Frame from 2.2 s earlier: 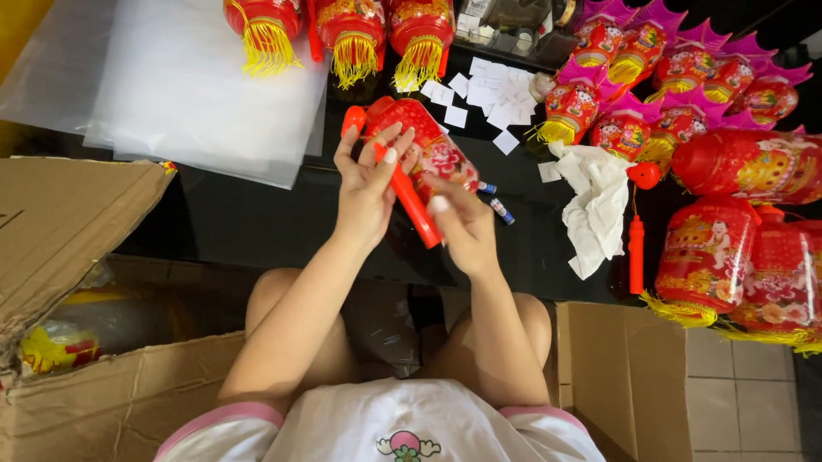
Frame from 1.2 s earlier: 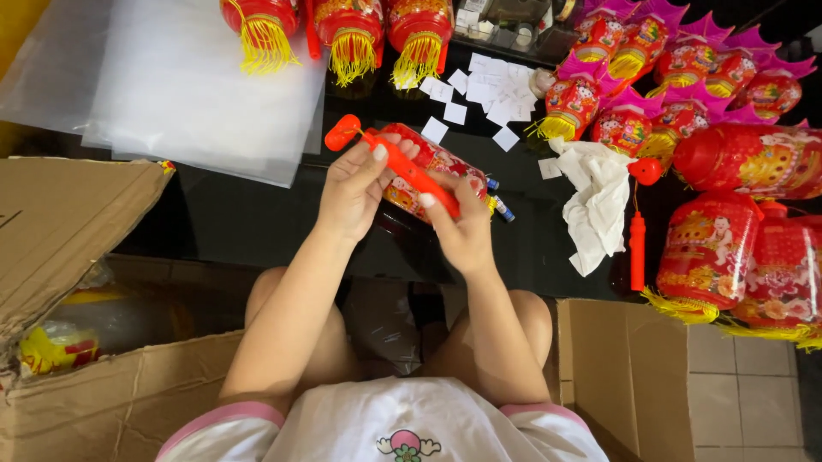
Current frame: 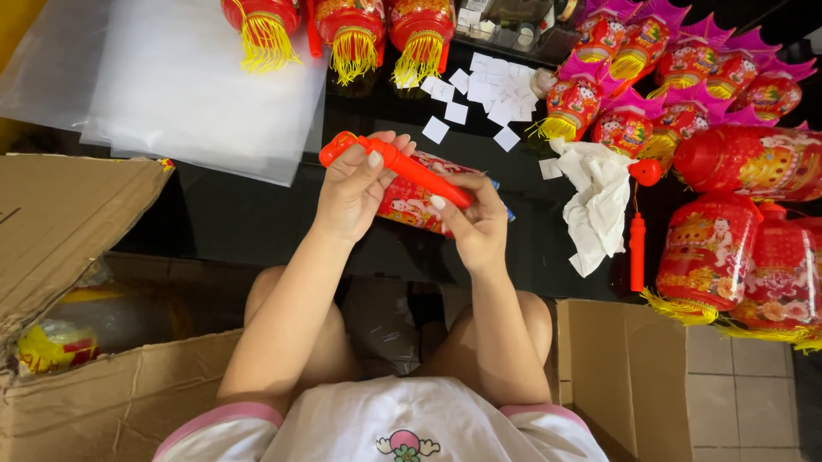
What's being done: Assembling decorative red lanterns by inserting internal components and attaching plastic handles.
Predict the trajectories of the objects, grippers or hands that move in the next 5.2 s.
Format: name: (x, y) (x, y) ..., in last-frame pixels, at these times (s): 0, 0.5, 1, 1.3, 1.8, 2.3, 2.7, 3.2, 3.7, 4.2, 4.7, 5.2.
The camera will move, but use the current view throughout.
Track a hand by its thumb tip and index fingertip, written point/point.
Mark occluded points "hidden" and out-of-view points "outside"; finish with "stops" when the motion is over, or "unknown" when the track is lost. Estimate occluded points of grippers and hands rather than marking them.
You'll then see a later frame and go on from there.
red lantern with yellow tassel: (426, 193) (426, 193) (426, 193) (426, 193) (426, 193) (426, 193) (426, 193) (446, 213) (440, 212) (449, 208) (441, 207) (446, 213)
red plastic handle tube: (432, 181) (431, 183) (432, 185) (430, 187) (410, 228) (408, 199) (438, 173) (432, 190) (435, 200) stops
red handle cap with cord: (376, 148) (376, 149) (377, 149) (379, 150) (382, 151) (364, 147) (394, 183) stops
blue and white battery: (509, 213) (509, 213) (509, 213) (509, 213) (509, 213) (509, 213) (517, 202) (526, 191) (532, 182) (485, 205) hidden hidden
left hand: (379, 156)/(389, 132) (377, 156)/(388, 132) (380, 158)/(389, 134) (381, 159)/(391, 135) (382, 157)/(390, 133) (364, 139)/(374, 131) (431, 197)/(407, 186) (429, 204)/(402, 190) (426, 212)/(406, 199) stops
right hand: (434, 201)/(443, 176) (443, 204)/(446, 182) (446, 203)/(442, 185) (446, 199)/(439, 200) (425, 208)/(413, 197) (402, 205)/(410, 182) (466, 175)/(468, 150) (511, 218)/(503, 195) (529, 193)/(538, 166) (482, 214)/(514, 203) (466, 221)/(465, 195) (477, 181)/(479, 159)

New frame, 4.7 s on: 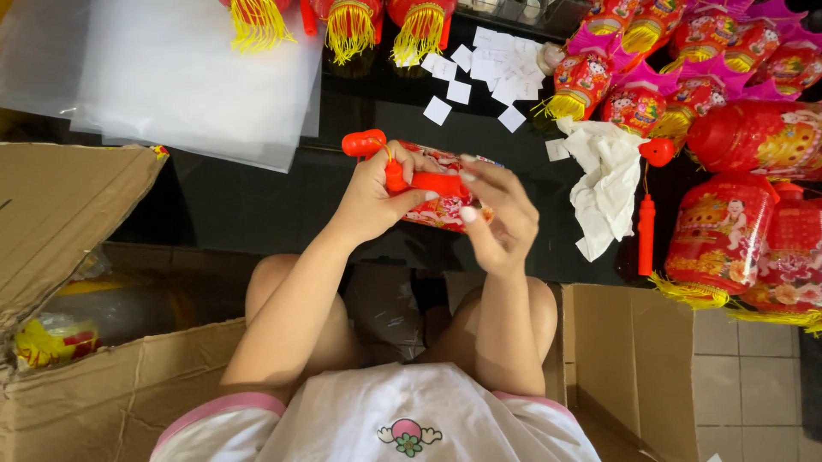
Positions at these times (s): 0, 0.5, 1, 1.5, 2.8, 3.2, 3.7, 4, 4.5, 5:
red plastic handle tube: (439, 185) (440, 180) (441, 181) (439, 184) (438, 178) (489, 160) (424, 182) (425, 180) (429, 181) (437, 201)
red handle cap with cord: (394, 175) (393, 172) (392, 173) (392, 174) (391, 170) (384, 155) (393, 142) (397, 141) (404, 140) (408, 146)
blue and white battery: hidden hidden (518, 128) (499, 174) (465, 173) hidden hidden hidden hidden hidden
left hand: (431, 196)/(408, 184) (429, 196)/(405, 182) (428, 195)/(405, 182) (429, 197)/(405, 182) (432, 196)/(406, 180) (397, 149)/(396, 155) (383, 130)/(394, 127) (399, 142)/(396, 133) (405, 145)/(403, 132) (405, 150)/(411, 130)
right hand: (469, 205)/(467, 178) (480, 164)/(482, 140) (525, 125)/(531, 102) (522, 169)/(527, 155) (448, 193)/(470, 142) (492, 166)/(485, 141) (422, 190)/(413, 166) (415, 185)/(410, 158) (418, 189)/(432, 165) (444, 180)/(419, 188)

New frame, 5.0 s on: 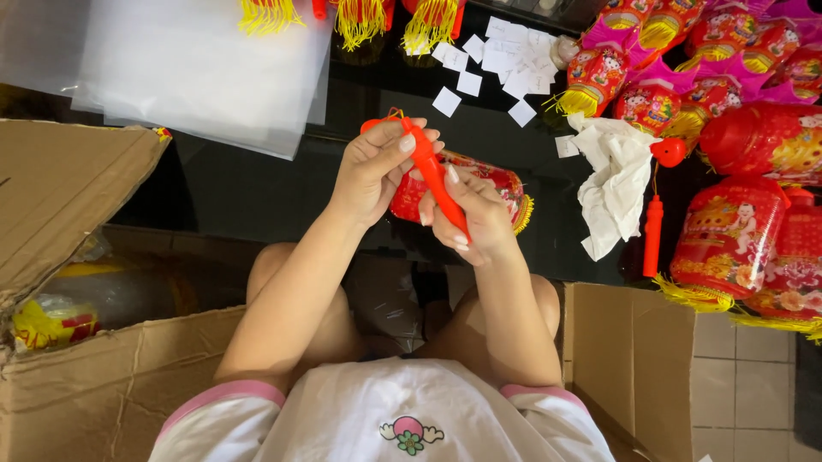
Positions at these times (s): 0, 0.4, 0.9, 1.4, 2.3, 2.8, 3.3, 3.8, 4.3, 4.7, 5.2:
red lantern with yellow tassel: (460, 191) (460, 191) (460, 191) (460, 191) (460, 191) (460, 191) (460, 191) (460, 191) (460, 191) (447, 162) (457, 178)
red plastic handle tube: (443, 195) (436, 180) (434, 175) (436, 174) (433, 189) (428, 187) (423, 181) (421, 176) (430, 175) (487, 166) (496, 168)
red handle cap with cord: (416, 137) (408, 132) (411, 130) (415, 133) (404, 137) (401, 132) (395, 133) (398, 136) (407, 132) (483, 118) (492, 119)
left hand: (413, 142)/(420, 122) (417, 144)/(417, 118) (415, 141)/(418, 113) (417, 145)/(427, 117) (410, 142)/(416, 111) (407, 137)/(410, 110) (402, 139)/(404, 111) (407, 149)/(407, 119) (419, 148)/(409, 118) (451, 172)/(414, 112) (476, 180)/(409, 149)
right hand: (451, 173)/(425, 181) (421, 186)/(438, 162) (426, 179)/(442, 155) (433, 187)/(437, 166) (441, 175)/(426, 186) (430, 181)/(426, 169) (428, 183)/(413, 163) (428, 185)/(419, 167) (422, 179)/(428, 154) (493, 155)/(470, 153) (505, 158)/(476, 159)

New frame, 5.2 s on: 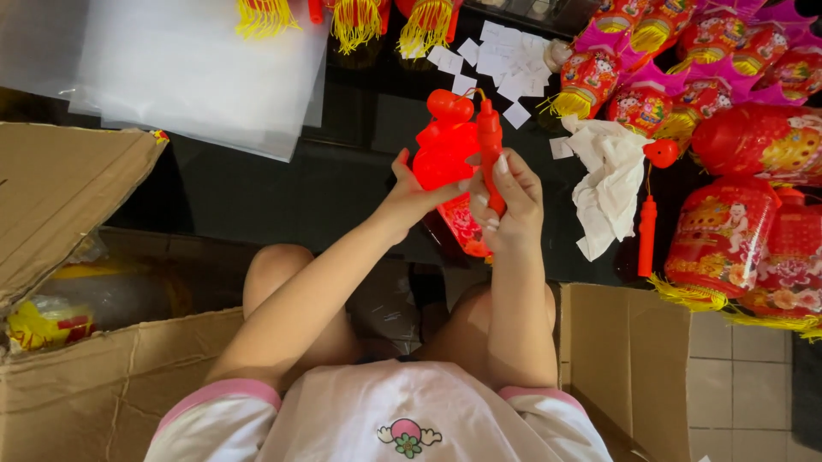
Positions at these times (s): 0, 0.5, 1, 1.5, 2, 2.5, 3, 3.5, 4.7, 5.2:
red lantern with yellow tassel: (453, 177) (510, 167) (493, 168) (482, 167) (411, 161) (411, 157) (417, 156) (419, 154) (423, 147) (446, 142)
red plastic handle tube: (492, 169) (491, 176) (494, 213) (489, 237) (500, 158) (481, 160) (480, 163) (483, 163) (486, 154) (503, 159)
red handle cap with cord: (488, 122) (487, 135) (492, 193) (485, 233) (510, 112) (483, 123) (481, 129) (482, 132) (490, 121) (523, 104)
left hand: (473, 182)/(406, 152) (471, 183)/(418, 157) (481, 215)/(414, 145) (480, 216)/(425, 125) (368, 96)/(408, 97) (365, 94)/(417, 110) (365, 98)/(427, 111) (366, 100)/(426, 113) (376, 101)/(435, 111) (429, 177)/(430, 105)
right hand: (501, 160)/(472, 161) (501, 167)/(471, 162) (501, 218)/(478, 210) (501, 252)/(478, 235) (518, 149)/(478, 140) (492, 149)/(459, 139) (494, 151)/(460, 152) (494, 151)/(459, 147) (495, 144)/(469, 142) (524, 143)/(493, 136)

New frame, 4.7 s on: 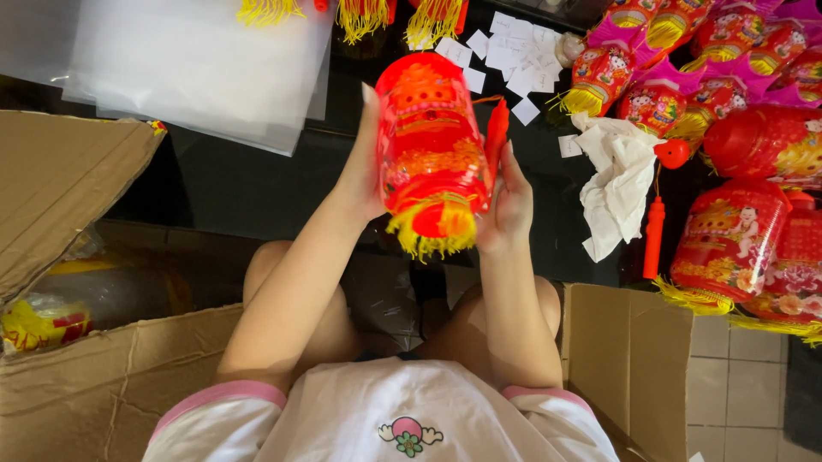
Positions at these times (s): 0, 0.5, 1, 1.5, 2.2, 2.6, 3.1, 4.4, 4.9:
red lantern with yellow tassel: (430, 144) (455, 139) (457, 129) (458, 130) (446, 131) (456, 144) (489, 119) (467, 200) (460, 202)
red plastic handle tube: (495, 151) (513, 157) (517, 158) (524, 169) (527, 160) (532, 158) (561, 144) (562, 221) (547, 243)
red handle cap with cord: (500, 117) (535, 100) (535, 114) (551, 125) (555, 100) (550, 112) (596, 102) (573, 213) (559, 236)
left hand: (382, 94)/(443, 105) (436, 175)/(437, 99) (447, 207)/(426, 92) (432, 205)/(410, 101) (422, 137)/(441, 140) (406, 114)/(460, 147) (420, 147)/(440, 97) (382, 228)/(446, 181) (378, 220)/(451, 192)
right hand: (504, 141)/(477, 138) (534, 141)/(503, 133) (515, 161)/(512, 140) (521, 178)/(514, 157) (551, 147)/(524, 120) (553, 148)/(532, 121) (580, 149)/(549, 134) (557, 174)/(514, 208) (548, 171)/(511, 202)

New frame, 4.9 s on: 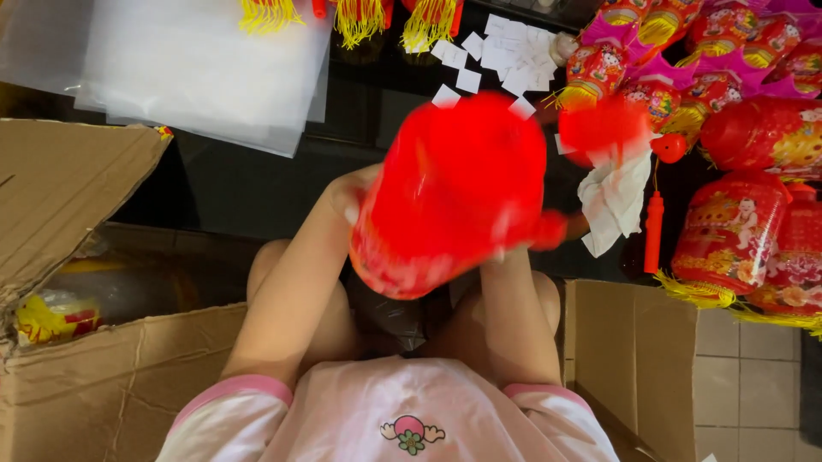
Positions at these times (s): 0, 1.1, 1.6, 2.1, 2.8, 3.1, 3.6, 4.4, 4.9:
red lantern with yellow tassel: (452, 193) (424, 109) (393, 100) (365, 117) stops
red plastic handle tube: (542, 234) (505, 160) (451, 149) (466, 171) (463, 164) (453, 138) (461, 160) (459, 141) (460, 138)
red handle cap with cord: (554, 227) (510, 110) (444, 123) (458, 129) (448, 114) (445, 108) (452, 113) (431, 93) (428, 89)
left hand: (375, 212)/(444, 184) (426, 131)/(406, 101) (405, 135)/(369, 82) (444, 116)/(464, 118) (445, 95)/(459, 91) (440, 92)/(455, 86) (446, 104)/(470, 102) (421, 84)/(444, 77) (417, 84)/(439, 75)
right hand: (541, 164)/(506, 195) (520, 128)/(494, 124) (456, 142)/(445, 144) (470, 145)/(455, 147) (472, 134)/(458, 175) (460, 144)/(438, 154) (472, 146)/(441, 162) (461, 152)/(458, 148) (464, 148)/(454, 146)

